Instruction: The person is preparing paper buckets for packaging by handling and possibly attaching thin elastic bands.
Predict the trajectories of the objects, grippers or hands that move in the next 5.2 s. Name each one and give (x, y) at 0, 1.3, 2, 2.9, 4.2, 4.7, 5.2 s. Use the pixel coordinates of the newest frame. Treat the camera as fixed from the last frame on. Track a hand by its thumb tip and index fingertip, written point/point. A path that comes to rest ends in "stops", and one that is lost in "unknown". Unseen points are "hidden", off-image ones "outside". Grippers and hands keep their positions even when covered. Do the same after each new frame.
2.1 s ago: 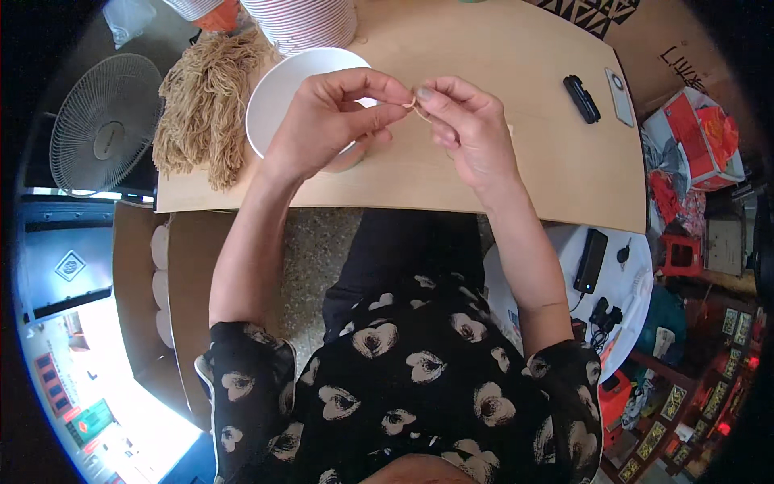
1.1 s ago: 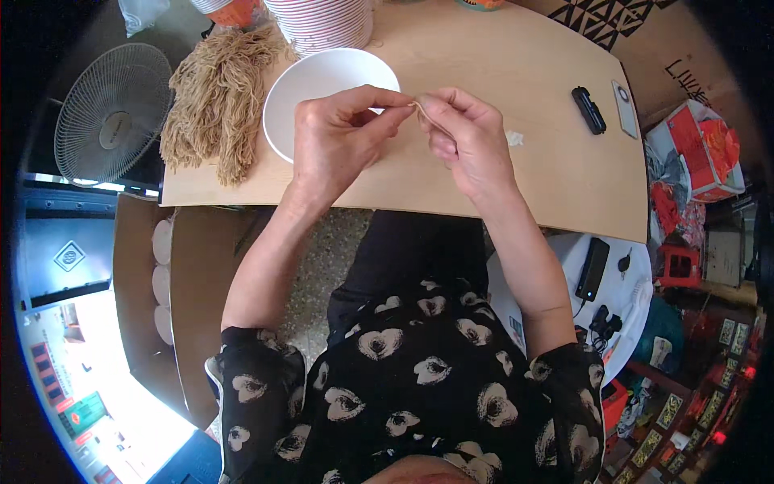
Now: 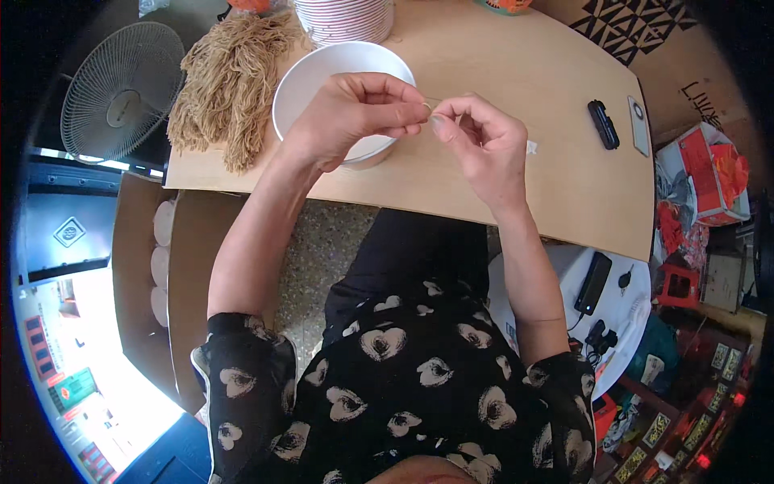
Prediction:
thin tan twine string: (431, 111) (440, 127) (428, 111) (428, 122) (436, 134) (440, 132) (434, 128)
left hand: (415, 111)/(422, 107) (419, 115)/(425, 112) (415, 114)/(422, 106) (416, 123)/(421, 114) (421, 131)/(421, 125) (420, 132)/(421, 132) (419, 132)/(421, 110)
right hand: (436, 125)/(436, 120) (455, 119)/(443, 112) (433, 126)/(431, 122) (435, 122)/(431, 118) (443, 120)/(437, 123) (454, 120)/(441, 120) (446, 125)/(432, 122)

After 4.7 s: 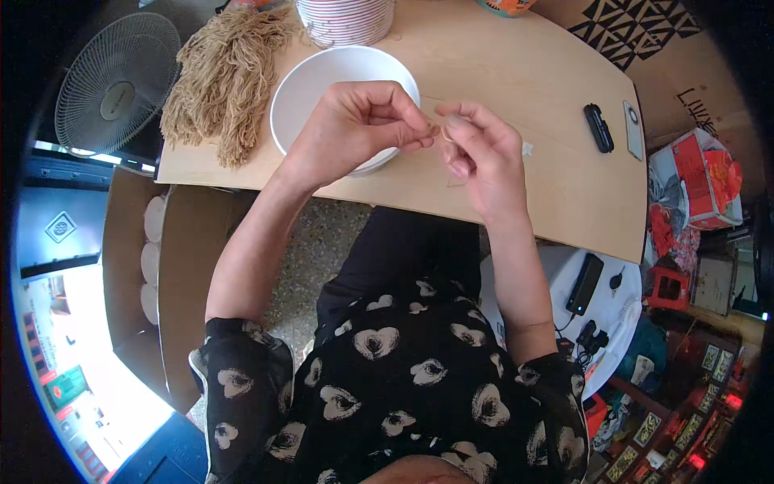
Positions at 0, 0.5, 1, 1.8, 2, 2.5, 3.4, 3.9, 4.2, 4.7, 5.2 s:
thin tan twine string: (440, 131) (435, 127) (437, 127) (434, 126) (436, 129) (433, 126) (435, 126) (442, 126) (440, 128) (446, 135) (466, 133)
left hand: (420, 131)/(421, 130) (419, 130)/(421, 109) (423, 134)/(424, 115) (422, 118)/(423, 121) (421, 117)/(420, 119) (418, 114)/(419, 120) (421, 113)/(422, 122) (427, 139)/(433, 119) (426, 138)/(426, 114) (430, 139)/(426, 118) (436, 142)/(440, 135)
right hand: (454, 119)/(441, 119) (447, 124)/(432, 121) (451, 119)/(443, 125) (446, 124)/(447, 118) (436, 132)/(443, 124) (441, 130)/(446, 124) (456, 122)/(455, 111) (456, 126)/(453, 123) (459, 123)/(450, 111) (466, 133)/(459, 139) (509, 108)/(480, 115)

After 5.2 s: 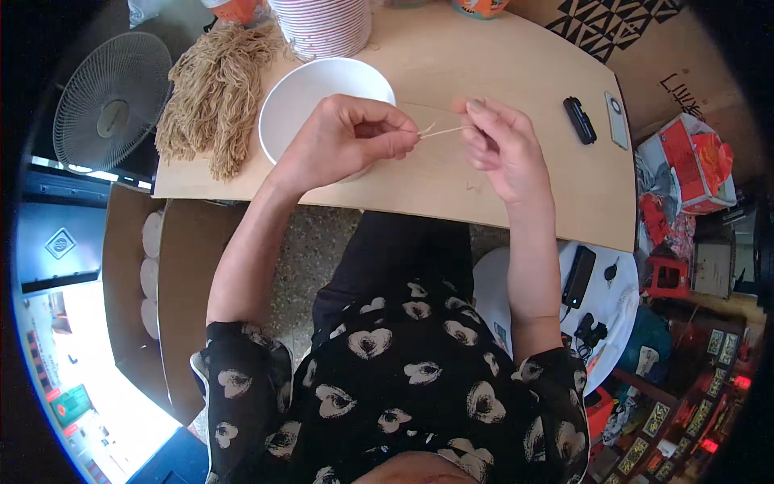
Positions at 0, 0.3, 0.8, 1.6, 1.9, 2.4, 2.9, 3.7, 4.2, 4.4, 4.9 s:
thin tan twine string: (438, 132) (423, 140) (415, 136) (414, 110) (414, 117) (412, 123) (422, 115) (437, 118) (427, 118) (426, 120) (412, 115)
left hand: (409, 143)/(414, 137) (409, 144)/(411, 141) (392, 141)/(392, 144) (396, 119)/(397, 124) (402, 124)/(403, 126) (392, 110)/(406, 115) (388, 102)/(410, 96) (411, 109)/(424, 117) (400, 112)/(413, 118) (404, 126)/(412, 128) (399, 125)/(405, 122)
right hand: (477, 104)/(450, 114) (431, 115)/(424, 136) (459, 132)/(455, 139) (496, 136)/(500, 127) (435, 117)/(432, 102) (436, 119)/(431, 127) (459, 117)/(459, 122) (462, 114)/(460, 119) (451, 120)/(447, 116) (445, 113)/(440, 110) (432, 105)/(425, 106)

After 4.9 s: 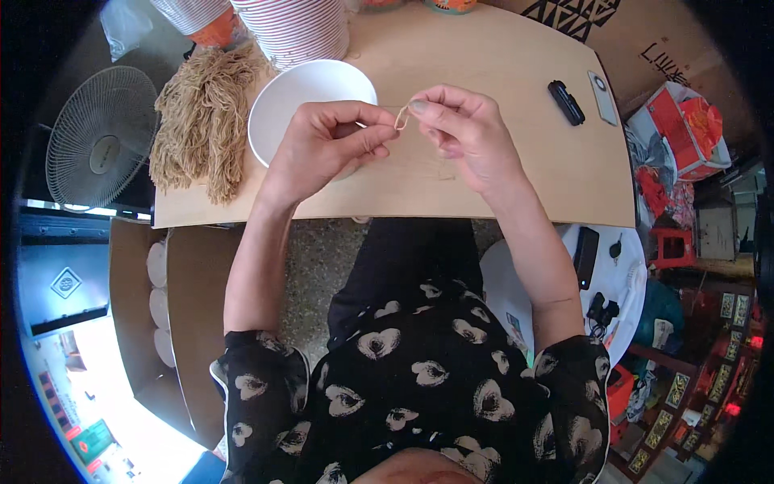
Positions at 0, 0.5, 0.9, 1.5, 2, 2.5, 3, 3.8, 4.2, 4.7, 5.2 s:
thin tan twine string: (402, 119) (400, 125) (398, 130) (392, 122) (386, 125) (389, 128) (393, 130) (394, 137) (397, 133) (387, 134) (389, 141)
left hand: (390, 130)/(396, 127) (387, 126)/(395, 105) (384, 129)/(392, 118) (379, 125)/(383, 129) (375, 118)/(380, 119) (378, 124)/(383, 122) (378, 132)/(385, 129) (383, 142)/(389, 133) (379, 134)/(388, 129) (380, 140)/(383, 131) (381, 148)/(380, 139)
right hand: (420, 107)/(413, 109) (412, 114)/(410, 125) (408, 121)/(409, 134) (403, 115)/(399, 111) (395, 143)/(398, 129) (392, 136)/(396, 132) (394, 137)/(398, 116) (405, 134)/(406, 131) (409, 123)/(398, 129) (394, 137)/(395, 126) (398, 143)/(393, 135)

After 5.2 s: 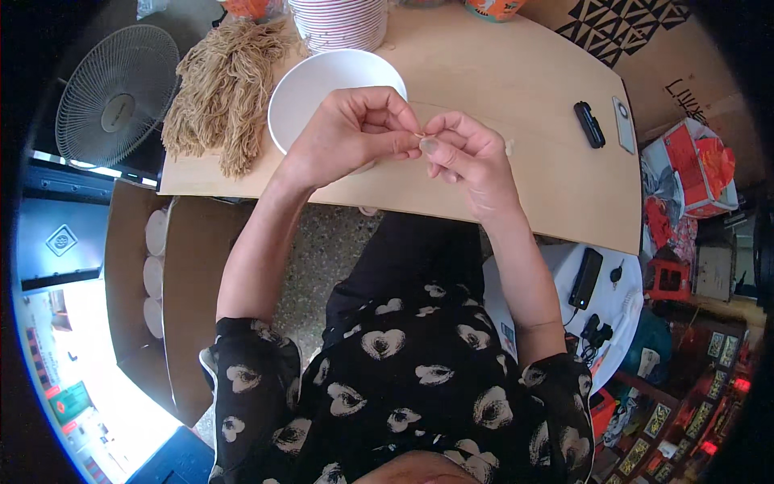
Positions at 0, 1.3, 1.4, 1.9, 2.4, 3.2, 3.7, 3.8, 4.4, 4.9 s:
orange paper bucket with white inside: (337, 108) (337, 108) (337, 108) (337, 108) (337, 108) (337, 108) (337, 108) (337, 108) (337, 108) (324, 117)
thin tan twine string: (422, 137) (427, 133) (427, 133) (429, 135) (437, 131) (432, 117) (453, 104) (453, 108) (463, 118) (445, 201)
left hand: (413, 142)/(414, 133) (415, 142)/(416, 123) (415, 142)/(416, 123) (411, 140)/(413, 122) (418, 148)/(424, 128) (413, 128)/(415, 126) (391, 133)/(395, 127) (391, 135)/(394, 131) (399, 145)/(397, 134) (304, 127)/(280, 86)
right hand: (430, 140)/(426, 131) (438, 130)/(433, 132) (439, 130)/(435, 131) (447, 131)/(444, 133) (459, 120)/(453, 127) (446, 119)/(449, 119) (512, 87)/(515, 84) (514, 92)/(515, 92) (522, 114)/(522, 110) (543, 236)/(543, 236)

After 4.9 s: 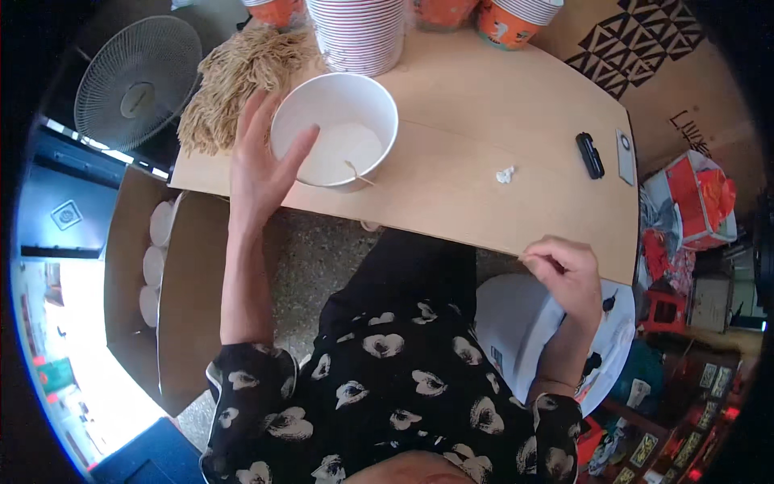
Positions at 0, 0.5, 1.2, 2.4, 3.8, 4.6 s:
orange paper bucket with white inside: (335, 132) (370, 122) (373, 107) (387, 113) (412, 99) (376, 110)
thin tan twine string: (441, 220) (447, 238) (372, 205) hidden (406, 133) (389, 145)
left hand: (316, 139)/(297, 98) (364, 71)/(384, 60) (432, 264)/(434, 249) (237, 110)/(234, 78) (396, 145)/(393, 136) (384, 153)/(380, 156)
right hand: (532, 259)/(532, 259) (543, 304)/(538, 303) (455, 255)/(454, 253) (412, 153)/(410, 139) (470, 86)/(454, 72) (400, 142)/(393, 130)

